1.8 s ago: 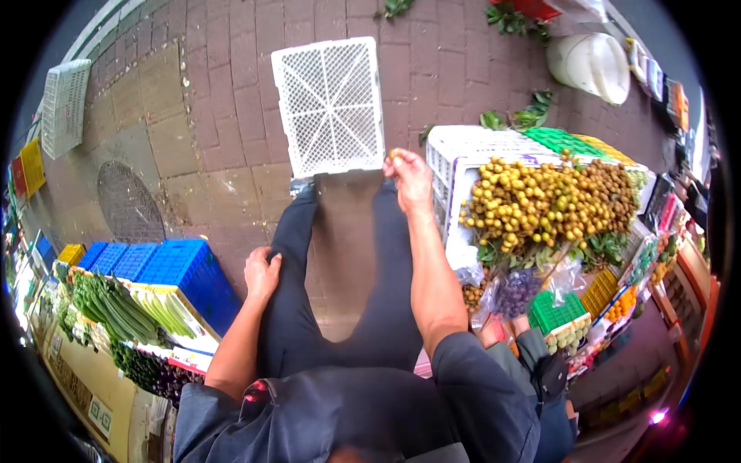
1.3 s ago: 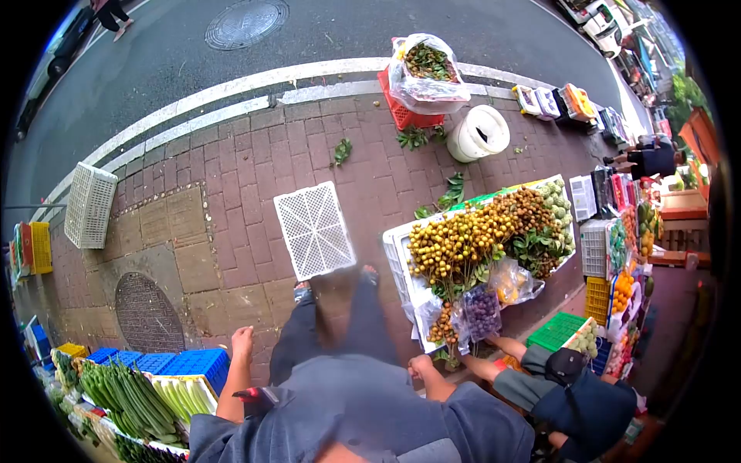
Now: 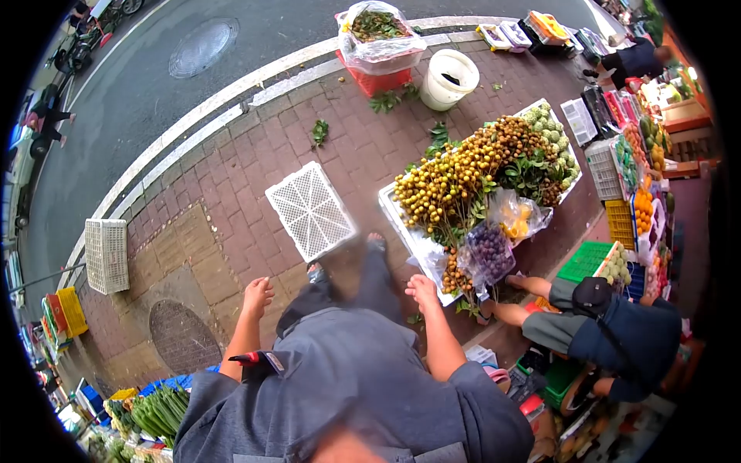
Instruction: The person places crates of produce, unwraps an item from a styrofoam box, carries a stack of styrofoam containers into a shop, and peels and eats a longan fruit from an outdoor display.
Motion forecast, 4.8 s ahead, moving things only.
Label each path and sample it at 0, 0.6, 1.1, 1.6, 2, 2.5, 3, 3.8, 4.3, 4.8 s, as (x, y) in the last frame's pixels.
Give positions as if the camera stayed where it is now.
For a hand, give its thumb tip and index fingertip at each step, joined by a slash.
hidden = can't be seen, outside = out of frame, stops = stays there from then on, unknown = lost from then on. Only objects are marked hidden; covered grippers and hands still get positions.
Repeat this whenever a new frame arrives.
sprig of green longan leaves: hidden hidden hidden hidden (355, 39) (355, 39) (355, 39) (362, 34) (392, 31) (377, 25)
left hand: (266, 279)/(266, 279) (264, 293)/(265, 294) (285, 250)/(283, 252) (267, 219)/(267, 224) (234, 141)/(235, 146) (268, 118)/(266, 128) (294, 75)/(290, 87) (303, 71)/(300, 83) (308, 64)/(305, 76) (308, 71)/(305, 82)
right hand: (412, 279)/(412, 278) (414, 287)/(413, 287) (437, 252)/(435, 254) (426, 223)/(423, 225) (394, 148)/(392, 151) (383, 48)/(387, 49) (385, 51)/(385, 47) (361, 29)/(361, 30) (402, 30)/(402, 31) (389, 23)/(394, 26)

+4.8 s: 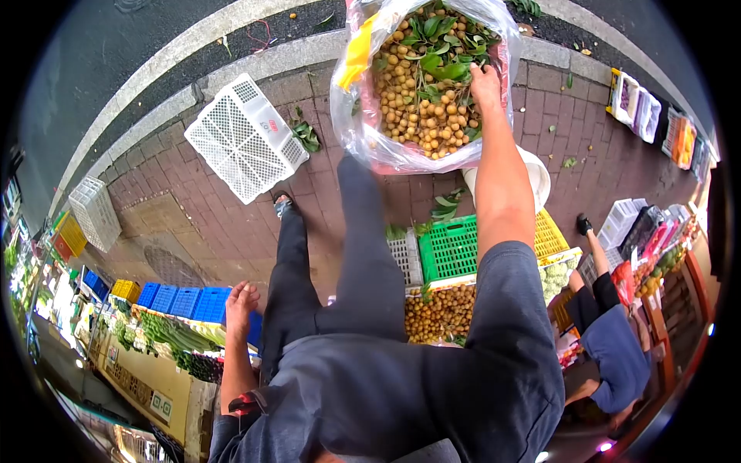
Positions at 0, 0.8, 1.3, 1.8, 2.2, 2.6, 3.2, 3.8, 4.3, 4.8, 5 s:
small brown longan fruit: hidden (399, 106) (291, 298) (280, 368) (305, 392) (312, 404) (321, 410) (325, 425) outside outside outside
left hand: (246, 287)/(247, 283) (252, 283)/(253, 278) (288, 298)/(294, 292) (280, 365)/(280, 359) (305, 394)/(304, 387) (313, 408)/(312, 401) (321, 416)/(321, 409) (321, 425)/(324, 420) outside outside outside
right hand: (476, 66)/(485, 68) (395, 112)/(401, 109) (296, 303)/(306, 295) (286, 378)/(288, 373) (308, 396)/(305, 393) (314, 404)/(315, 402) (323, 408)/(323, 407) (330, 427)/(327, 426) outside outside outside

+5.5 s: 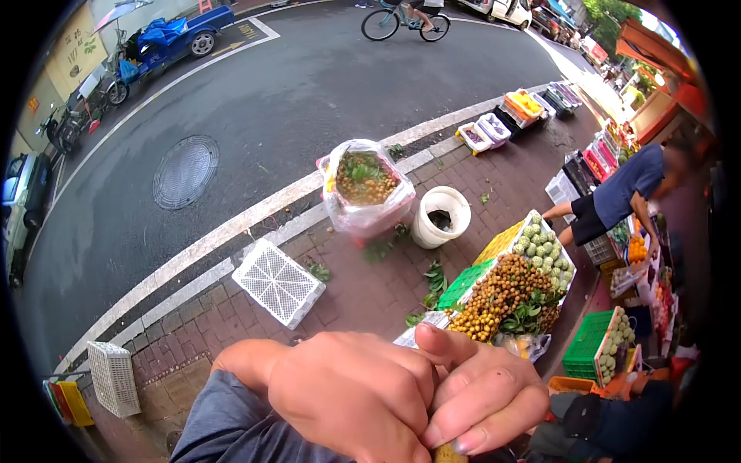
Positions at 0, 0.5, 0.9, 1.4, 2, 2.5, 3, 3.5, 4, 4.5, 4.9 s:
small brown longan fruit: (449, 453) (198, 334) (192, 331) (190, 321) (180, 333) hidden hidden hidden hidden hidden hidden
left hand: outside/(421, 460) (193, 339)/(194, 329) (184, 332)/(185, 329) (187, 324)/(188, 323) (176, 334)/(179, 333) (138, 376)/(142, 378) (152, 406)/(157, 407) (200, 421)/(207, 420) (147, 438)/(151, 437) (136, 429)/(139, 427) (126, 435)/(129, 433)
right hand: (457, 438)/(472, 436) (216, 337)/(209, 324) (201, 334)/(201, 327) (192, 325)/(190, 319) (182, 335)/(183, 334) (154, 363)/(157, 361) (125, 360)/(130, 358) (99, 328)/(101, 328) (113, 329)/(116, 329) (93, 337)/(95, 336) (82, 353)/(84, 352)

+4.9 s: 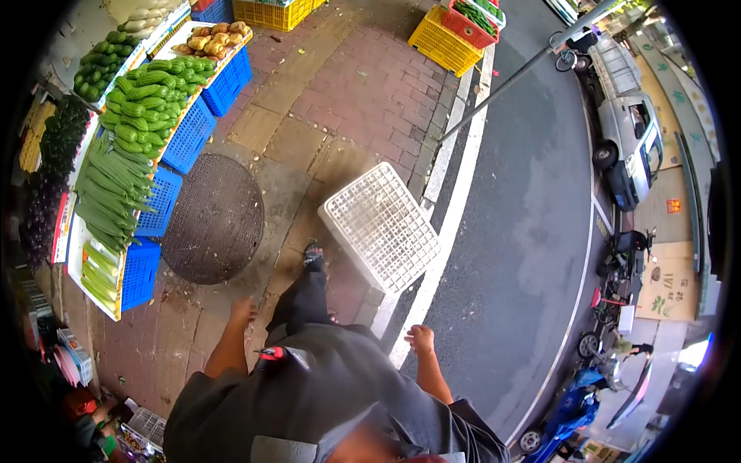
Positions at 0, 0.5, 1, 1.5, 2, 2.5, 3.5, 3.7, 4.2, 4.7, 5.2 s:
left hand: (252, 294)/(253, 299) (261, 214)/(261, 222) (282, 179)/(282, 186) (307, 134)/(306, 141) (333, 33)/(330, 38) (330, 56)/(328, 61) (329, 8)/(327, 11) (322, 13)/(320, 16) outside outside outside
right hand: (412, 327)/(411, 323) (423, 273)/(420, 273) (440, 219)/(438, 221) (447, 149)/(444, 151) (448, 99)/(446, 103) (448, 109)/(448, 108) (432, 42)/(430, 47) (428, 58)/(427, 61) (437, 40)/(435, 43) (430, 27)/(430, 30) (422, 6)/(423, 6)

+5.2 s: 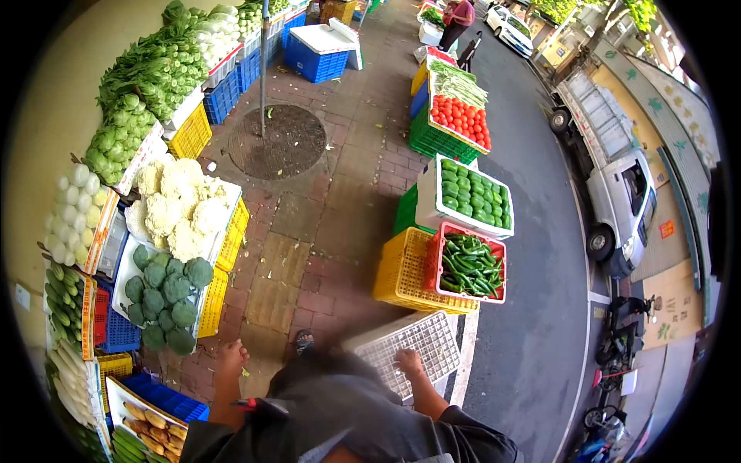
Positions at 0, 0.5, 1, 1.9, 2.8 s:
left hand: (239, 341)/(240, 346) (252, 340)/(252, 345) (287, 247)/(286, 254) (313, 104)/(313, 108) (343, 40)/(342, 43)
right hand: (394, 362)/(396, 360) (401, 342)/(403, 342) (406, 240)/(405, 239) (408, 132)/(407, 132) (411, 79)/(410, 81)

